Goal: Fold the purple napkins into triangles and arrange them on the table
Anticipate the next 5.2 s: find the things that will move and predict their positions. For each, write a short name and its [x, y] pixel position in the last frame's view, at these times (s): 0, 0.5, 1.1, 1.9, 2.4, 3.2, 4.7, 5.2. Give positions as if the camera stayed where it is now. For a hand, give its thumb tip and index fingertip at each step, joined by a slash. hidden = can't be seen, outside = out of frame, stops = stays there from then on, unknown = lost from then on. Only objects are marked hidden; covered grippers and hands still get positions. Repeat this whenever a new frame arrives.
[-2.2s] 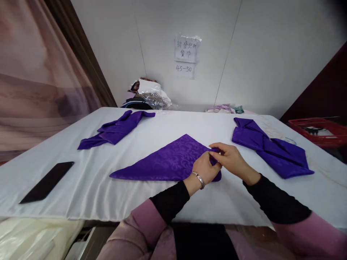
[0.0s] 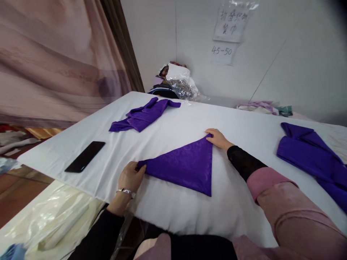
purple napkin: [184, 165] [189, 167] [189, 166] [182, 166] [180, 166] [197, 172] [204, 169] [201, 163]
left hand: [145, 165]/[142, 170] [142, 166]/[140, 167] [141, 166]/[139, 165] [138, 172]/[140, 164] [133, 170]/[138, 163] [189, 144]/[186, 145] [190, 145]/[189, 143] [179, 157]/[179, 153]
right hand: [207, 138]/[204, 133] [208, 140]/[207, 133] [208, 145]/[207, 135] [201, 194]/[192, 179] [204, 187]/[193, 176] [231, 206]/[224, 187] [243, 184]/[240, 183] [194, 185]/[195, 167]

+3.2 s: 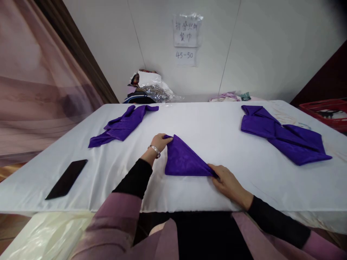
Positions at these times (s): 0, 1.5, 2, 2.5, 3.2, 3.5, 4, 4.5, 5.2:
purple napkin: [183, 160] [189, 157] [186, 152] [185, 159] [184, 163] stops
left hand: [172, 139]/[170, 141] [174, 140]/[172, 139] [166, 153]/[166, 149] [165, 170]/[165, 163] [175, 164]/[180, 166] [176, 171]/[176, 174] [174, 163]/[171, 172] [174, 159]/[173, 168] [176, 156]/[173, 153]
right hand: [214, 177]/[207, 165] [221, 158]/[219, 159] [182, 170]/[181, 156] [176, 189]/[172, 166] [181, 185]/[179, 189] [183, 169]/[181, 171] [179, 151]/[180, 152] [177, 148]/[178, 148] [177, 145]/[177, 150]

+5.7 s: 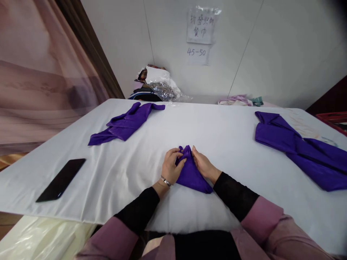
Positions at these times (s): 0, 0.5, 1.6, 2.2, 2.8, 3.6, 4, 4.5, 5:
purple napkin: [190, 174] [191, 175] [189, 175] [187, 176] [188, 176] [186, 178] [185, 181] [185, 181] [187, 179]
left hand: [184, 159]/[183, 156] [184, 162]/[185, 160] [181, 158]/[182, 152] [181, 157]/[181, 154] [179, 154]/[182, 159] [179, 157]/[175, 156] [186, 154]/[179, 149] [184, 152]/[180, 147] [180, 150]/[179, 146]
right hand: [193, 147]/[183, 154] [193, 146]/[182, 150] [188, 153]/[181, 155] [183, 165]/[178, 158] [184, 162]/[181, 160] [183, 171]/[180, 171] [182, 182]/[180, 181] [182, 182]/[179, 181] [183, 173]/[181, 172]

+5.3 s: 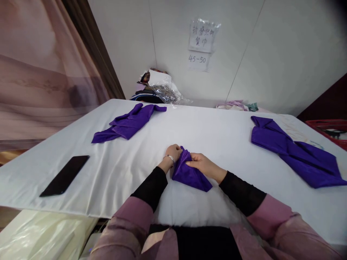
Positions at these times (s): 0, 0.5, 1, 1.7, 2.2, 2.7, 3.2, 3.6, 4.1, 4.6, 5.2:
purple napkin: [189, 173] [189, 167] [189, 168] [189, 167] [188, 162] [185, 160] [189, 147] [211, 160] [242, 157] [230, 165] [226, 163]
purple napkin: [314, 176] [314, 176] [314, 176] [314, 176] [314, 176] [314, 176] [314, 176] [314, 176] [314, 176] [314, 176] [306, 168]
left hand: [182, 151]/[181, 152] [181, 151]/[180, 150] [179, 150]/[180, 150] [180, 154]/[180, 149] [181, 151]/[180, 149] [180, 149]/[179, 149] [188, 138]/[186, 132] [213, 180]/[222, 181] [226, 172]/[225, 168] [230, 164]/[230, 159] [227, 162]/[227, 158]
right hand: [186, 164]/[185, 163] [185, 153]/[184, 152] [183, 152]/[180, 149] [182, 149]/[180, 143] [182, 191]/[180, 170] [181, 188]/[181, 167] [191, 173]/[187, 167] [223, 171]/[218, 164] [247, 168]/[243, 157] [240, 174]/[236, 163] [321, 170]/[322, 175]

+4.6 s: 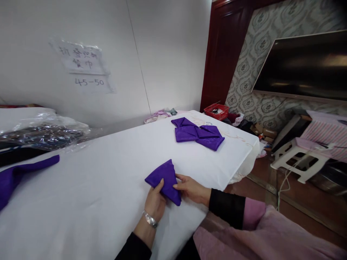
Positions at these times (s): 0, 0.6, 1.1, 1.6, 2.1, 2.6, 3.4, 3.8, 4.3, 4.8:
purple napkin: [165, 181] [164, 180] [164, 181] [173, 165] [191, 153] [193, 152] [193, 152] [193, 151] [192, 149] [191, 149]
purple napkin: [211, 144] [211, 143] [213, 148] [214, 154] [214, 156] [206, 155] [204, 158] [203, 159] [207, 150] [207, 149]
left hand: [165, 179]/[164, 174] [163, 179]/[163, 174] [164, 180]/[163, 175] [173, 164]/[173, 161] [191, 153]/[190, 151] [194, 153]/[189, 149] [193, 155]/[188, 146] [197, 159]/[194, 153] [197, 163]/[198, 157] [204, 167]/[200, 156]
right hand: [174, 184]/[171, 174] [216, 140]/[218, 142] unknown

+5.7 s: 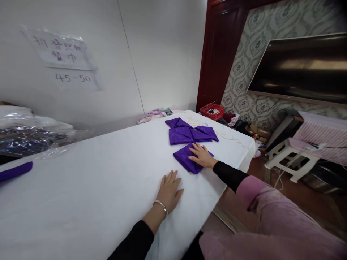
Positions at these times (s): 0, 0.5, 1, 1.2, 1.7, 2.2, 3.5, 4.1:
right hand: [189, 159]/[189, 150] [189, 160]/[189, 151] [201, 142]/[199, 135] [201, 143]/[197, 136] [201, 143]/[195, 137] [202, 140]/[196, 138] [203, 142]/[198, 137] [211, 133]/[214, 132]

